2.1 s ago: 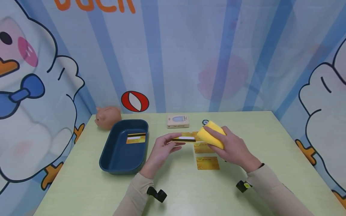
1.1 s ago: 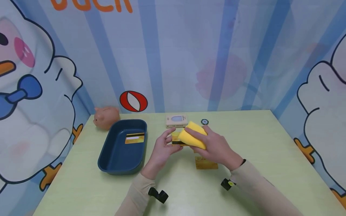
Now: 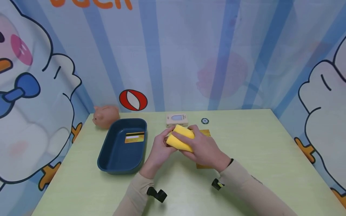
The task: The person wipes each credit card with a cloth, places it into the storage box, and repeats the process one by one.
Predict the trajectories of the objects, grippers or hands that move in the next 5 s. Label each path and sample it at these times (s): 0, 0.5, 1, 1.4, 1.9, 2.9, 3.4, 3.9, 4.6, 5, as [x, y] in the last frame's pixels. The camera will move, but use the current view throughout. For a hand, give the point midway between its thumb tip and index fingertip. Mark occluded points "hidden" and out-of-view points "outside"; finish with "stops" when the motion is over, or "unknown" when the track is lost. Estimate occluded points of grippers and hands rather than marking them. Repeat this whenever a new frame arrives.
yellow cloth: [181, 138] [184, 137] [187, 136] [191, 136] [196, 134] [200, 136] [201, 136] [203, 137] stops
gold credit card: hidden [173, 133] [172, 135] [174, 135] [175, 135] [159, 128] [146, 124] [137, 123] [133, 129] [136, 133]
left hand: [178, 133] [176, 132] [174, 131] [173, 130] [172, 130] [156, 123] [143, 120] [136, 120] [132, 126] [134, 129]
right hand: [176, 139] [179, 138] [182, 138] [186, 137] [189, 137] [193, 138] [194, 139] [196, 138] stops

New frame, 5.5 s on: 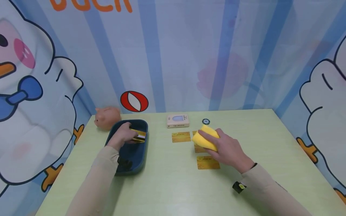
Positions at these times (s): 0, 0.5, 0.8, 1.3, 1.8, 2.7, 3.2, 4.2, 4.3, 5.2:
left hand: [137, 128] [136, 128] [136, 128] [136, 127] [147, 119] [176, 133] [176, 133] [174, 134] [173, 136] [174, 139]

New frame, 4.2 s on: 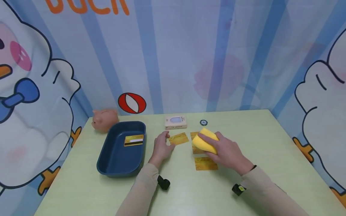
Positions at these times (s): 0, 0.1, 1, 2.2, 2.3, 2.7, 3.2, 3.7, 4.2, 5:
yellow cloth: [205, 140] [205, 140] [202, 141] [193, 139] [191, 140] [186, 139] [185, 139] [186, 140] [188, 139] [195, 139]
left hand: [172, 135] [171, 137] [172, 140] [172, 138] [172, 138] [178, 137] [179, 136] [181, 136] [177, 134] [172, 132]
right hand: [199, 141] [198, 141] [195, 142] [188, 141] [185, 141] [181, 141] [180, 141] [180, 142] [183, 141] [189, 141]

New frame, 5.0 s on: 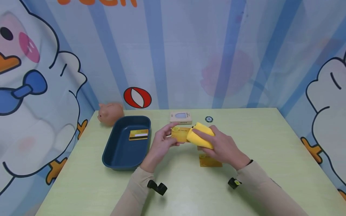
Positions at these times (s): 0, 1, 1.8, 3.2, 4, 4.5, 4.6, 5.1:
yellow cloth: [201, 136] [206, 135] [208, 133] [209, 134] [205, 133] [198, 133] [196, 134] [189, 137]
left hand: [177, 128] [176, 128] [178, 131] [180, 131] [180, 130] [183, 132] [184, 133] [186, 134]
right hand: [194, 138] [199, 137] [201, 135] [202, 136] [199, 135] [192, 136] [191, 136] [185, 139]

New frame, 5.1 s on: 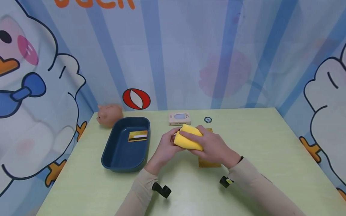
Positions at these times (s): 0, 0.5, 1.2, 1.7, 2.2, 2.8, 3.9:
yellow cloth: [188, 137] [187, 137] [189, 135] [193, 133] [198, 132] [200, 132] [204, 135]
gold credit card: hidden hidden [176, 132] [176, 133] [177, 133] [174, 131] [139, 125]
left hand: [185, 134] [185, 134] [182, 131] [178, 129] [175, 127] [170, 127] [137, 120]
right hand: [184, 140] [183, 140] [184, 137] [189, 136] [192, 135] [194, 134] [198, 137]

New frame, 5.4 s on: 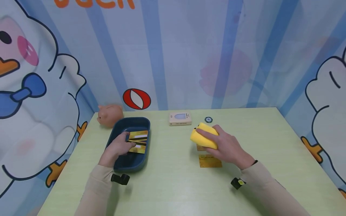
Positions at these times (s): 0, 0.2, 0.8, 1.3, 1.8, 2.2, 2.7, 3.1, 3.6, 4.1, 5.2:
gold credit card: [210, 161] [210, 161] [210, 161] [210, 161] [210, 161] [210, 161] [210, 161] [210, 161] [209, 162] [204, 164] [191, 147]
left hand: [136, 136] [135, 136] [137, 133] [157, 127] [185, 144] [196, 151] [201, 153] [201, 153] [201, 155] [197, 159] [185, 143]

